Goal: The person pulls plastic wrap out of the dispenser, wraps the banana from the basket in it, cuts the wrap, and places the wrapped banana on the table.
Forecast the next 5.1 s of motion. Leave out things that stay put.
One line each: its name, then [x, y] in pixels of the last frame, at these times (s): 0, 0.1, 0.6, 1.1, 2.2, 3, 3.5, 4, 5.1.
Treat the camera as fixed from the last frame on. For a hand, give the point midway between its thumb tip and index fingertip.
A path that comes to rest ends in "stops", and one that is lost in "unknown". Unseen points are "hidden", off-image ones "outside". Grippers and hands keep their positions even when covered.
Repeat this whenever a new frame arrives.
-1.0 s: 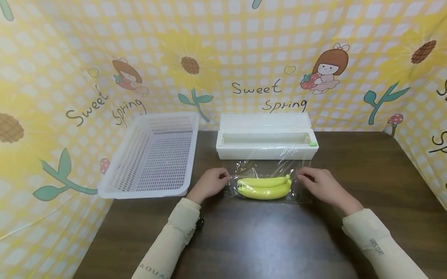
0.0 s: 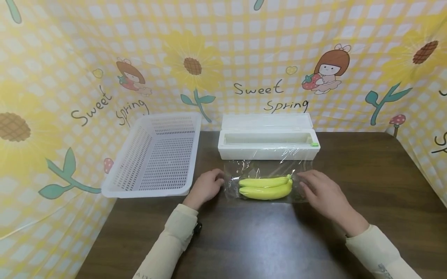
yellow banana bunch: [265, 188] [265, 188] [268, 186] [267, 181] [263, 166] [263, 165] [270, 164] [266, 163] [264, 165]
clear plastic wrap sheet: [266, 176] [267, 176] [268, 173] [268, 169] [264, 162] [264, 161] [274, 165] [283, 166] [265, 162]
left hand: [219, 176] [223, 175] [245, 185] [246, 175] [240, 158] [235, 156] [268, 164] [280, 155] [305, 146]
right hand: [290, 178] [286, 181] [277, 181] [273, 170] [268, 162] [269, 162] [296, 148] [300, 141] [303, 143]

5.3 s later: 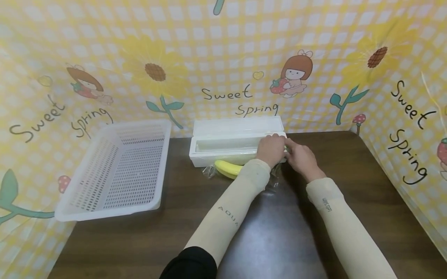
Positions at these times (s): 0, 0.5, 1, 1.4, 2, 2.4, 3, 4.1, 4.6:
green slide cutter: [286, 150] [285, 150] [284, 150] [281, 150] hidden hidden hidden [257, 149] [255, 149]
left hand: [274, 147] [275, 148] [273, 148] [270, 148] [272, 150] [265, 148] [257, 149] [246, 151] [243, 151]

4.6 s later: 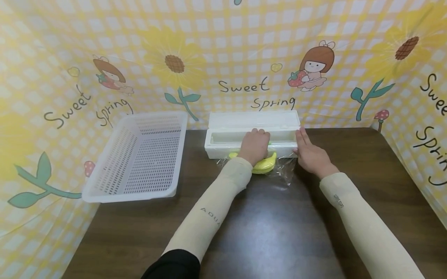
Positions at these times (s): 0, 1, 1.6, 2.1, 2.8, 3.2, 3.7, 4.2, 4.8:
left hand: [257, 145] [256, 144] [247, 145] [241, 145] [223, 144] [216, 143] [212, 142] [204, 142] [199, 141]

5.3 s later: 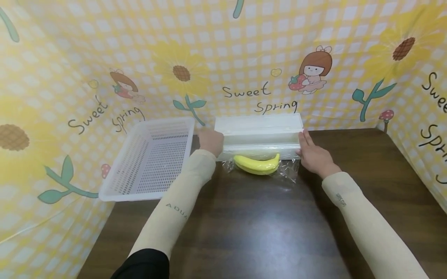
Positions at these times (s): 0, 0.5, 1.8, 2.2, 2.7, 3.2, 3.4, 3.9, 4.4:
yellow banana bunch: [257, 165] [257, 165] [257, 165] [257, 165] [259, 172] [255, 176] stops
clear plastic wrap sheet: [260, 164] [260, 163] [256, 162] [257, 163] [259, 170] [255, 174] stops
left hand: [209, 145] [219, 148] [217, 157] [219, 159] [223, 170] [219, 183] [220, 183] [220, 182] [214, 186]
right hand: [290, 141] [290, 147] [281, 154] [279, 156] [283, 167] [280, 174] [278, 174] [274, 174] [290, 172]

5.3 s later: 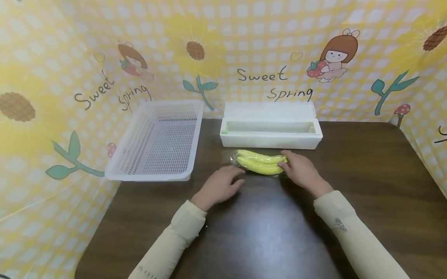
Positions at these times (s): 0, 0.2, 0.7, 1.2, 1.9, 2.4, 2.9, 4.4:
left hand: [233, 174] [237, 173] [242, 152] [242, 145] [234, 141] [243, 144] [247, 161] unknown

